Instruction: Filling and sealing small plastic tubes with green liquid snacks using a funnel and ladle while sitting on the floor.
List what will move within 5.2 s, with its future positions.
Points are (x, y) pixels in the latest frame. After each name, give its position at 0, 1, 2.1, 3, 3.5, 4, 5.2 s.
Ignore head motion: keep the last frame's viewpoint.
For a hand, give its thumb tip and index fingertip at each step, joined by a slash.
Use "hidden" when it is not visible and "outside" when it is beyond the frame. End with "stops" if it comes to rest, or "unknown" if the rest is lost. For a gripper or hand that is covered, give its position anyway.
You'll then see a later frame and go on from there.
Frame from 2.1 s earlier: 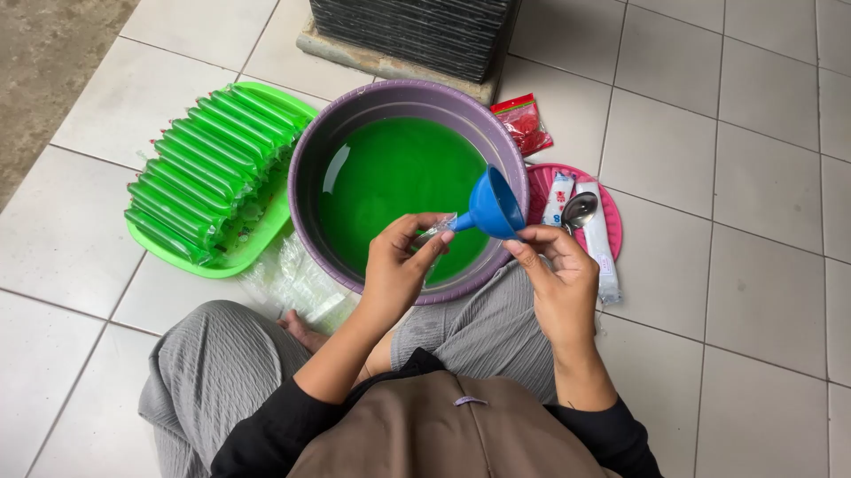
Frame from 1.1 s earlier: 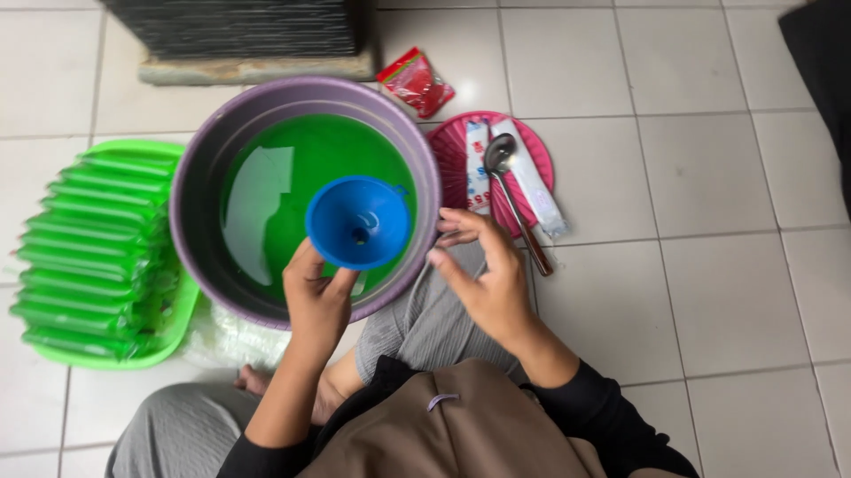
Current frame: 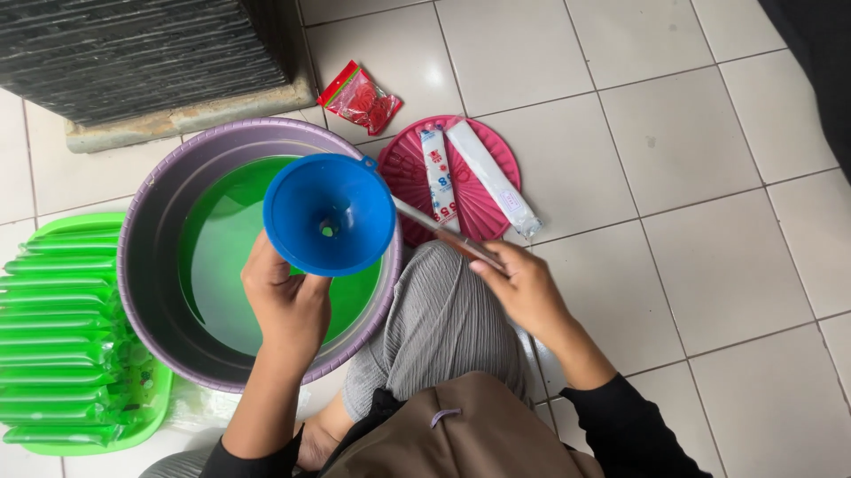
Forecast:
blue plastic funnel: (328, 215) (223, 241) (142, 361) (111, 412) (127, 404) (142, 397) (152, 407)
metal ladle with wooden handle: (428, 223) hidden (344, 292) (244, 286) (275, 294) (294, 326) (305, 324)
left hand: (332, 240)/(321, 244) (240, 268)/(223, 276) (160, 387)/(144, 380) (130, 433)/(114, 428) (147, 429)/(131, 421) (161, 424)/(143, 416) (162, 430)/(150, 424)
right hand: (476, 266)/(475, 252) (330, 316)/(319, 320) (357, 330)/(358, 322) (272, 292)/(272, 291) (304, 323)/(297, 321) (322, 318)/(323, 321) (337, 303)/(339, 309)

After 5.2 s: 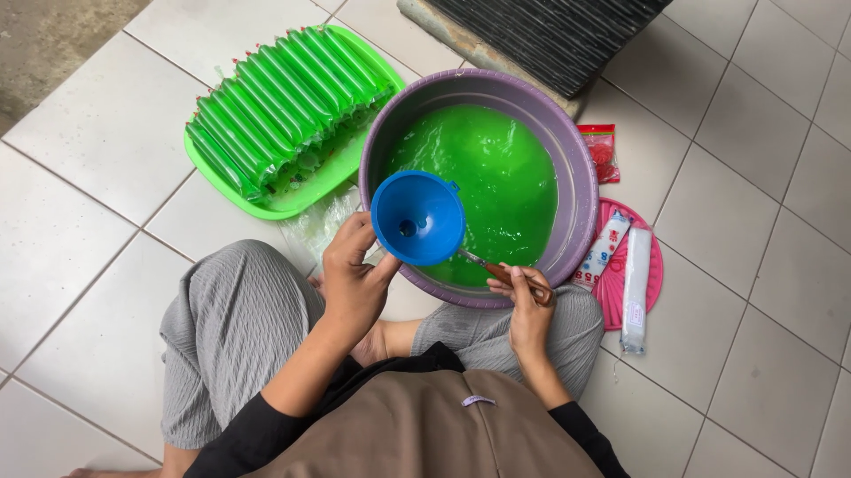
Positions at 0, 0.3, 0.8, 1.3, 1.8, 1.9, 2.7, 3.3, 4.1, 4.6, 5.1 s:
blue plastic funnel: (418, 218) (412, 209) (422, 217) (428, 216) (426, 215) (426, 216) (432, 228) (427, 220) (422, 214) (450, 211) (447, 201)
metal ladle with wooden handle: (475, 259) (490, 251) (476, 274) (497, 255) (541, 202) (543, 194) (482, 262) (482, 273) (486, 278) (494, 277) (530, 258)
left hand: (407, 237)/(402, 226) (410, 237)/(404, 225) (416, 243)/(408, 229) (420, 246)/(412, 229) (420, 246)/(412, 227) (418, 246)/(412, 228) (418, 239)/(415, 228) (418, 242)/(413, 233) (422, 240)/(412, 225) (438, 229)/(432, 217) (437, 234)/(426, 221)
right hand: (516, 268)/(506, 272) (498, 283)/(496, 280) (499, 289)/(496, 293) (519, 291)/(516, 289) (521, 240)/(523, 235) (522, 227)/(524, 224) (471, 285)/(473, 286) (500, 297)/(494, 303) (498, 305)/(496, 306) (548, 288)/(530, 295) (579, 284)/(560, 287)

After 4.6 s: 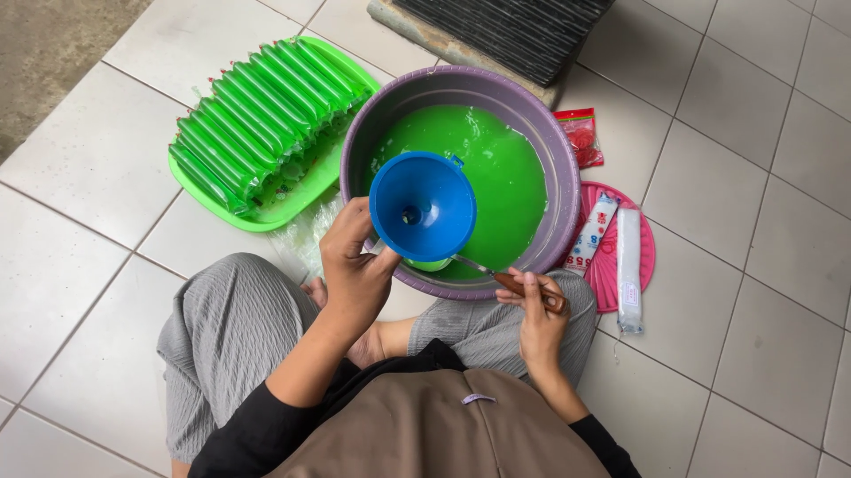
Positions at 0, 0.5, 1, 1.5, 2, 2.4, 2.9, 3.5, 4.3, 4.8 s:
blue plastic funnel: (422, 206) (420, 197) (429, 221) (458, 215) (462, 174) (456, 149) (444, 166) (427, 180) (426, 184) (425, 191)
metal ladle with wooden handle: (480, 268) (512, 246) (551, 234) (579, 241) (578, 247) (541, 252) (492, 251) (460, 252) (478, 260) (506, 265)
clear plastic snack tube: hidden hidden (409, 245) (437, 234) hidden hidden hidden hidden hidden hidden
left hand: (412, 224)/(405, 213) (413, 230)/(402, 218) (417, 248)/(406, 235) (453, 237)/(440, 225) (457, 198)/(454, 187) (461, 174)/(462, 170) (436, 193)/(440, 180) (422, 210)/(432, 201) (421, 208)/(426, 200) (425, 226)/(425, 219)
right hand: (533, 275)/(517, 283) (562, 267)/(545, 272) (630, 251)/(597, 252) (686, 290)/(642, 276) (633, 394)/(614, 341) (543, 398)/(551, 368) (504, 295)/(501, 286) (447, 294)/(452, 290) (526, 264)/(512, 271) (541, 272)/(530, 276)

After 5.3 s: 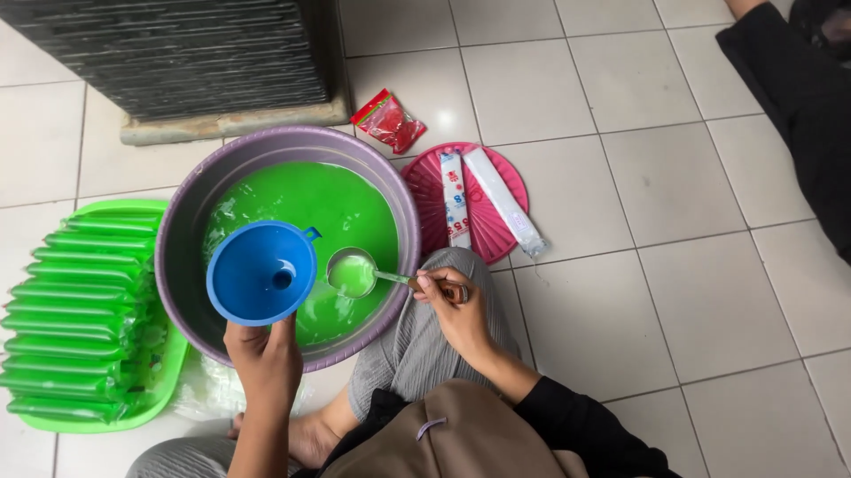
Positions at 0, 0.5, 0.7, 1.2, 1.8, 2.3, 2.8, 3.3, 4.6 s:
blue plastic funnel: (262, 272) (278, 269) (275, 270) (301, 260) (348, 228) (324, 223) (281, 218) (252, 225) (220, 273)
metal ladle with wooden handle: (398, 279) (414, 264) (413, 262) (426, 237) (443, 216) (414, 254) (391, 287) (408, 243) (375, 296)
left hand: (288, 298)/(290, 314) (303, 293)/(303, 298) (299, 296)/(299, 301) (319, 290)/(312, 280) (353, 255)/(345, 250) (332, 240)/(326, 247) (299, 234)/(297, 241) (272, 252)/(270, 241) (239, 299)/(238, 283)
right hand: (423, 282)/(419, 278) (443, 273)/(436, 268) (447, 273)/(440, 275) (479, 238)/(464, 244) (549, 225)/(511, 228) (510, 332)/(489, 293) (453, 413)/(445, 366) (430, 286)/(426, 276) (404, 272)/(401, 282)

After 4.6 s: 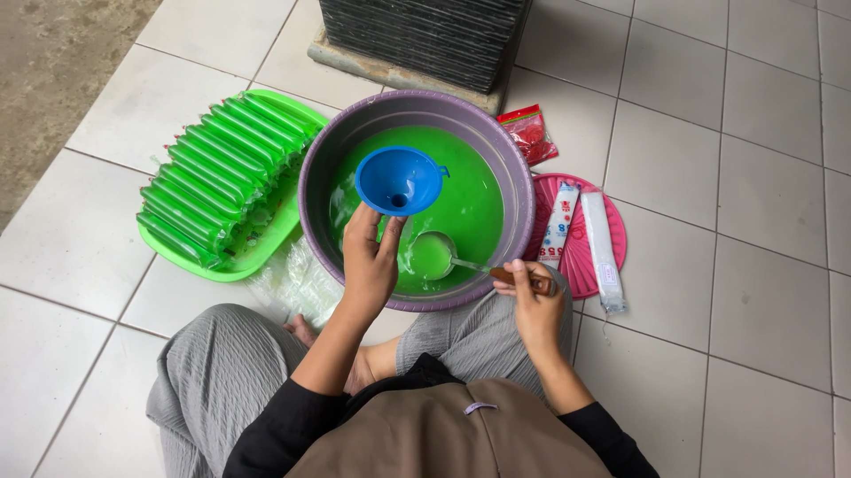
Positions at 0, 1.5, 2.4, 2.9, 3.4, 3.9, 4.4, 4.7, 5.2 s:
blue plastic funnel: (399, 182) (465, 201) (465, 187) (471, 166) (460, 148) (448, 155) (443, 155) (441, 166) (470, 178)
metal ladle with wooden handle: (480, 268) (661, 219) (685, 220) (642, 246) (730, 204) (550, 247) (572, 250) (814, 200) (846, 145)
left hand: (401, 210)/(406, 197) (461, 217)/(458, 216) (462, 200)/(462, 200) (471, 185)/(474, 180) (462, 179)/(465, 169) (449, 187)/(455, 176) (446, 187)/(450, 175) (441, 199)/(444, 186) (468, 208)/(470, 197)
right hand: (519, 260)/(507, 268) (786, 241)/(698, 231) (755, 306)/(693, 270) (634, 382)/(641, 334) (635, 327)/(628, 296) (481, 305)/(483, 298) (530, 275)/(521, 279) (602, 255)/(583, 255) (764, 219)/(714, 208)

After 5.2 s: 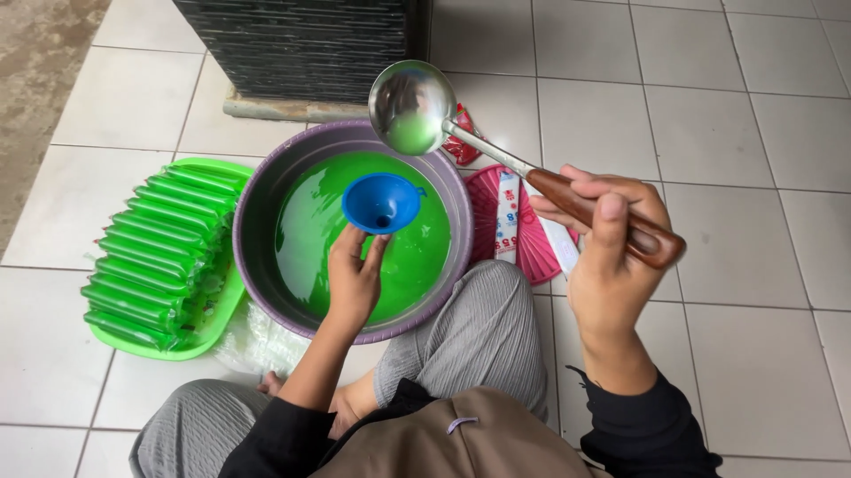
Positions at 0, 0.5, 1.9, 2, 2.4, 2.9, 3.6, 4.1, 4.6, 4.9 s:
blue plastic funnel: (382, 203) (388, 182) (316, 239) (314, 240) (331, 247) (332, 246) (500, 224) (491, 223) (476, 221) (476, 221)
metal ladle with wooden handle: (519, 167) (500, 192) (557, 249) (555, 251) (537, 258) stops
clear plastic snack tube: hidden hidden hidden hidden hidden hidden (373, 255) (398, 237) (397, 255) (386, 264)
left hand: (388, 233)/(388, 221) (394, 207)/(394, 191) (339, 266)/(333, 255) (340, 265)/(334, 251) (346, 276)/(340, 262) (347, 283)/(343, 272) (368, 253)/(370, 249) (398, 240)/(395, 235) (390, 253)/(391, 240) (390, 278)/(368, 245)
right hand: (612, 196)/(582, 190) (587, 258)/(559, 237) (599, 272)/(582, 285) (590, 282)/(572, 300) (481, 254)/(493, 230) (318, 287)/(350, 199) (485, 244)/(516, 211) (457, 233)/(459, 219) (401, 259)/(401, 252) (388, 262)/(389, 257)

